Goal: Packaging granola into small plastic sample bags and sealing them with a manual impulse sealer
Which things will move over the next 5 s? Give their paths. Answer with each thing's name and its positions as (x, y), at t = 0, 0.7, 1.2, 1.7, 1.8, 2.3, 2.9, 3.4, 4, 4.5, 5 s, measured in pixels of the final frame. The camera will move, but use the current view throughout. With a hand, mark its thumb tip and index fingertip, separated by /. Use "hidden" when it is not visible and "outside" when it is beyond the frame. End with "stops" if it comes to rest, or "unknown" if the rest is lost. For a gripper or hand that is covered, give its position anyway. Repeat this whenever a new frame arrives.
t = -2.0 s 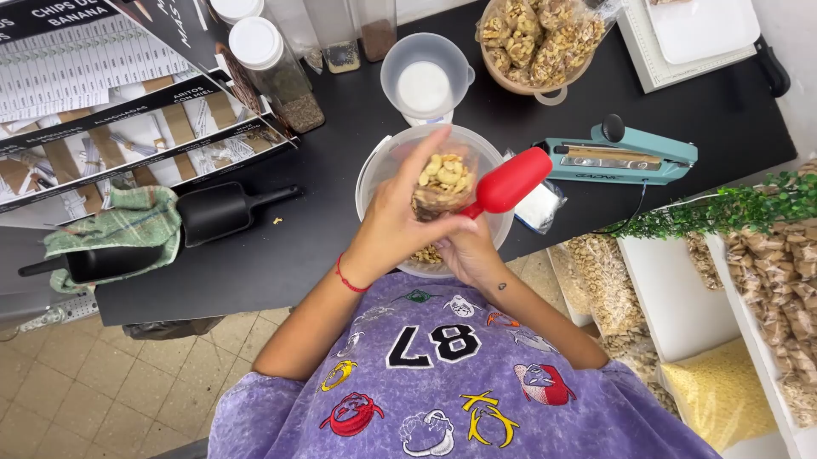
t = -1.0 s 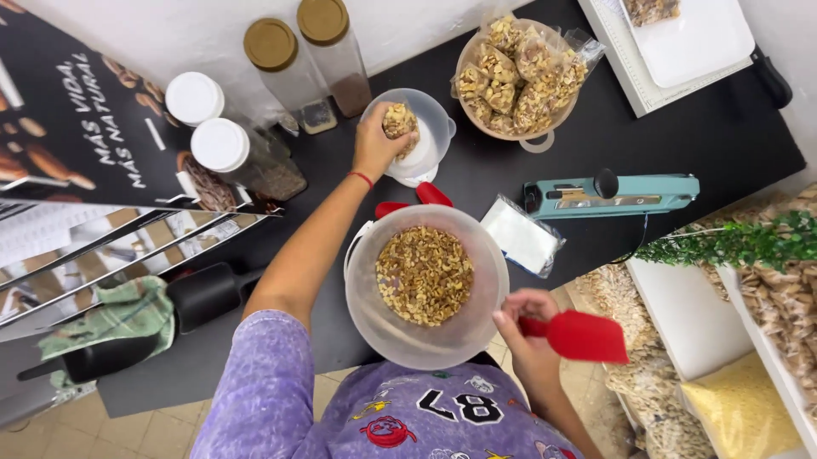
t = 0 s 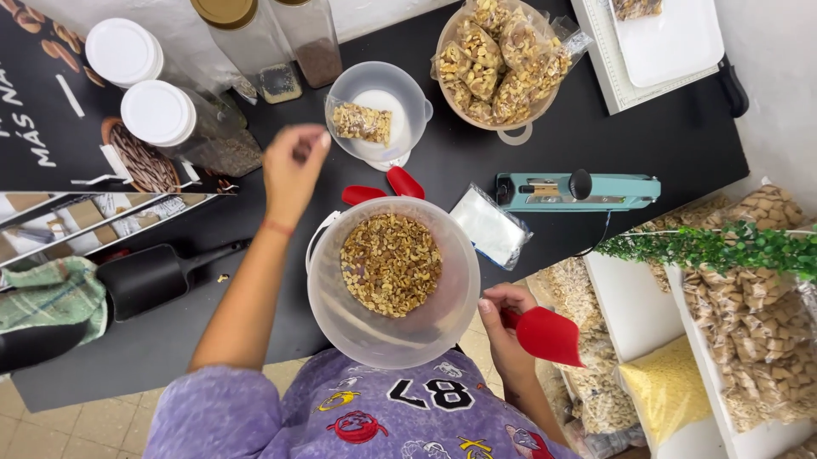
red plastic scoop: (545, 334) (449, 289) (433, 276) (471, 272) (512, 265) (469, 235) (503, 249) (323, 449) outside (296, 368) (286, 337)
translucent bucket of granola: (393, 280) (400, 292) (456, 321) (430, 309) (419, 304) (306, 321) (270, 339) (237, 384) (248, 383) (258, 379) (221, 407)
round red bucket lid: hidden hidden hidden hidden hidden (429, 260) (420, 287) (282, 324) (263, 346) (273, 343) (259, 356)
left hand: (324, 139)/(325, 134) (338, 262)/(328, 234) (427, 305)/(408, 263) (371, 298)/(362, 253) (347, 297)/(339, 254) (225, 344)/(203, 321) (206, 351)/(172, 330) (169, 359)/(173, 330) (170, 362)/(173, 326) (174, 355)/(176, 323) (292, 386)/(282, 338)
right hand: (482, 301)/(490, 293) (467, 320)/(472, 295) (460, 279)/(455, 279) (516, 301)/(506, 294) (540, 302)/(539, 296) (466, 253)/(475, 251) (463, 280)/(483, 297) (286, 421)/(309, 422) outside/(297, 438) (285, 366)/(304, 353) (279, 340)/(266, 324)

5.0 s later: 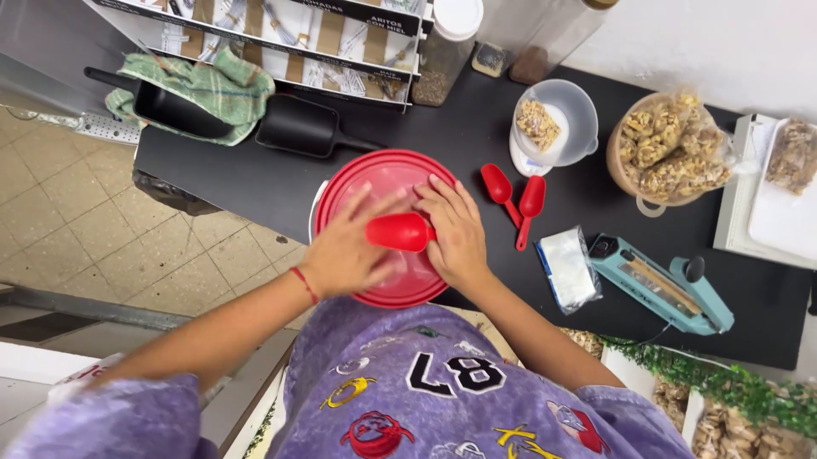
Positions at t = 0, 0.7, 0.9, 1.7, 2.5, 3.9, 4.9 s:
red plastic scoop: (403, 232) (411, 228) (414, 225) (325, 254) (218, 215) (227, 122) (227, 122)
translucent bucket of granola: (383, 233) (383, 233) (383, 233) (331, 233) (241, 203) (258, 156) (258, 156)
round red bucket lid: (389, 228) (387, 230) (391, 226) (345, 227) (237, 189) (226, 125) (226, 125)
left hand: (406, 265)/(420, 225) (387, 248)/(393, 226) (370, 226)/(366, 188) (339, 159)/(337, 161) (189, 192)/(185, 169) (211, 171)/(198, 145) unknown
right hand: (419, 224)/(417, 206) (422, 220)/(418, 206) (429, 217)/(424, 204) (363, 274)/(374, 244) (354, 146)/(355, 133) (393, 206)/(395, 200) (184, 127)/(177, 115)

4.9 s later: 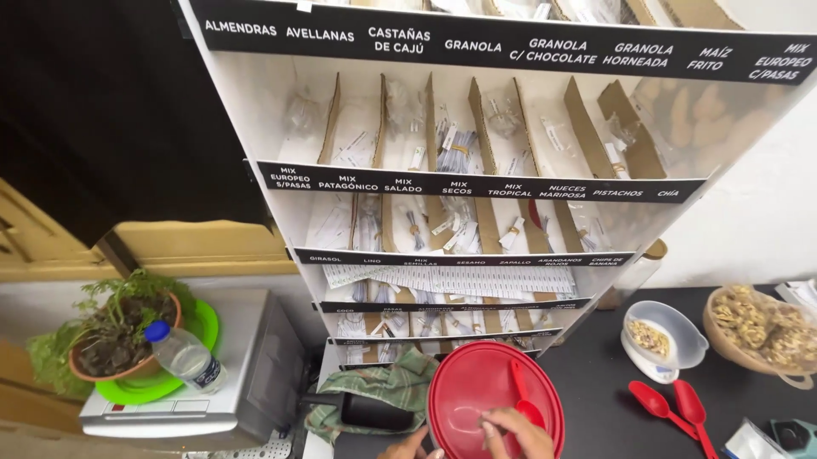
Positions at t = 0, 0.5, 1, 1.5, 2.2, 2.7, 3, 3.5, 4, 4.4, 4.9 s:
banded bundle of paper labels: (456, 150) (456, 150) (456, 150) (456, 150) (497, 122) (570, 387) (550, 430) outside outside outside outside
white paper label strip: hidden hidden hidden hidden hidden (600, 378) (569, 420) outside outside outside hidden
right hand: (485, 422)/(481, 414) (474, 430)/(486, 400) (502, 424)/(535, 395) (493, 454)/(491, 446) outside (596, 425)/(582, 408) (574, 436)/(573, 435) outside outside outside outside

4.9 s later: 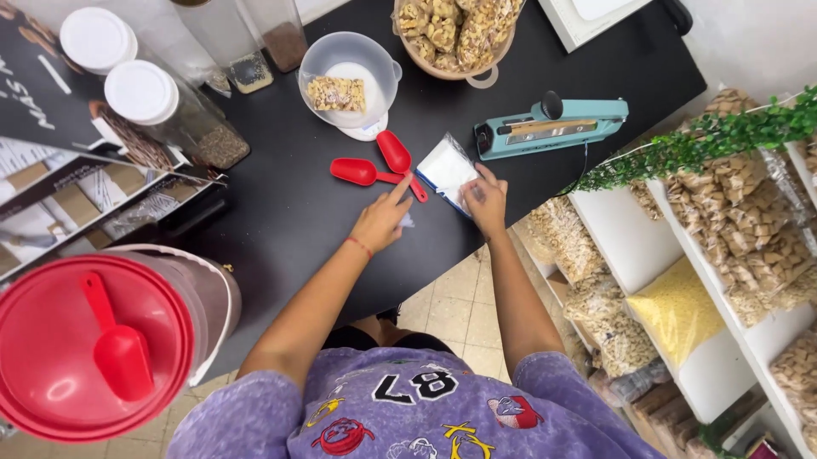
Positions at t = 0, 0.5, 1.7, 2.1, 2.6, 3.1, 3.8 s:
small clear bag of granola: (336, 94) (336, 94) (336, 94) (336, 94) (375, 77) (514, 178) (536, 185)
red plastic scoop: (363, 172) (322, 198) (277, 218) stops
red plastic scoop: (398, 159) (359, 158) (313, 162) stops
pack of empty plastic bags: (449, 173) (389, 185) (362, 213) stops
banded bundle of paper labels: (403, 222) (357, 253) (437, 238) (433, 245) stops
left hand: (397, 232)/(409, 202) (353, 261)/(360, 229) (444, 237)/(431, 206) (315, 105)/(295, 97) (362, 74)/(364, 78) (512, 157)/(511, 156) (553, 212)/(537, 163)
right hand: (464, 190)/(466, 190) (406, 210)/(408, 210) (482, 198)/(480, 201) (475, 203)/(473, 202) (503, 216)/(499, 210) (535, 178)/(531, 154) (558, 181)/(555, 179)

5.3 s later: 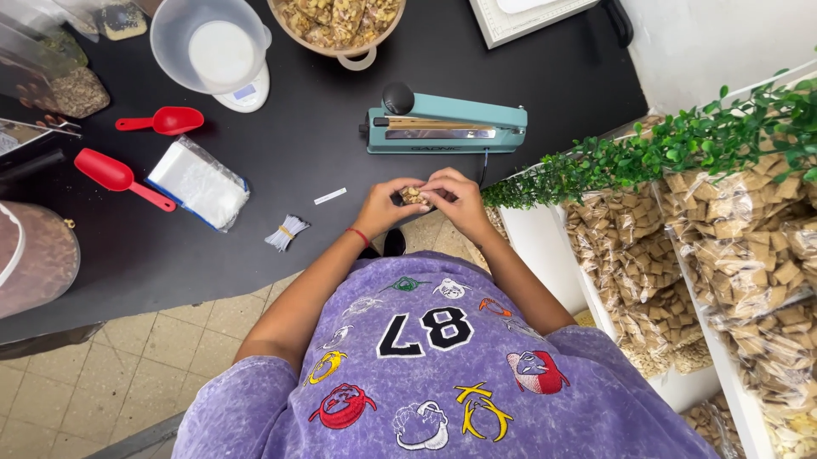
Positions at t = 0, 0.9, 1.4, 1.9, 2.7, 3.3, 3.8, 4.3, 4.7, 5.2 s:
small clear bag of granola: (414, 196) (408, 194) (415, 188) (408, 188) (407, 190) (415, 159) (434, 158) stops
left hand: (426, 210)/(424, 182) (419, 200)/(418, 187) (413, 193)/(409, 186) (402, 180)/(403, 176) (420, 174)/(414, 176) (418, 128)/(420, 122) (437, 126)/(437, 115) (434, 119)/(443, 112) (431, 118)/(444, 109) (450, 106)/(437, 94)
right hand: (422, 194)/(423, 188) (423, 192)/(424, 190) (428, 183)/(428, 182) (423, 176)/(424, 177) (405, 213)/(406, 173) (408, 158)/(415, 148) (432, 145)/(443, 141) stops

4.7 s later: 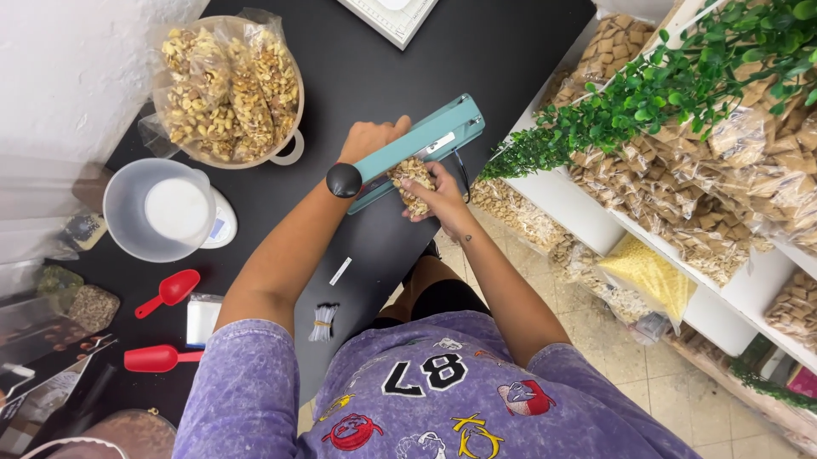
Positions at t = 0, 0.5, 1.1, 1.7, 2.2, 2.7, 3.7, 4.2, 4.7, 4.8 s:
left hand: (392, 151)/(399, 135) (402, 130)/(384, 121) (381, 120)/(370, 128) (366, 136)/(354, 155) (364, 138)/(354, 157) (359, 140)/(354, 162) (358, 140)/(353, 162) (364, 132)/(353, 149) (368, 124)/(378, 120) (386, 142)/(387, 131)

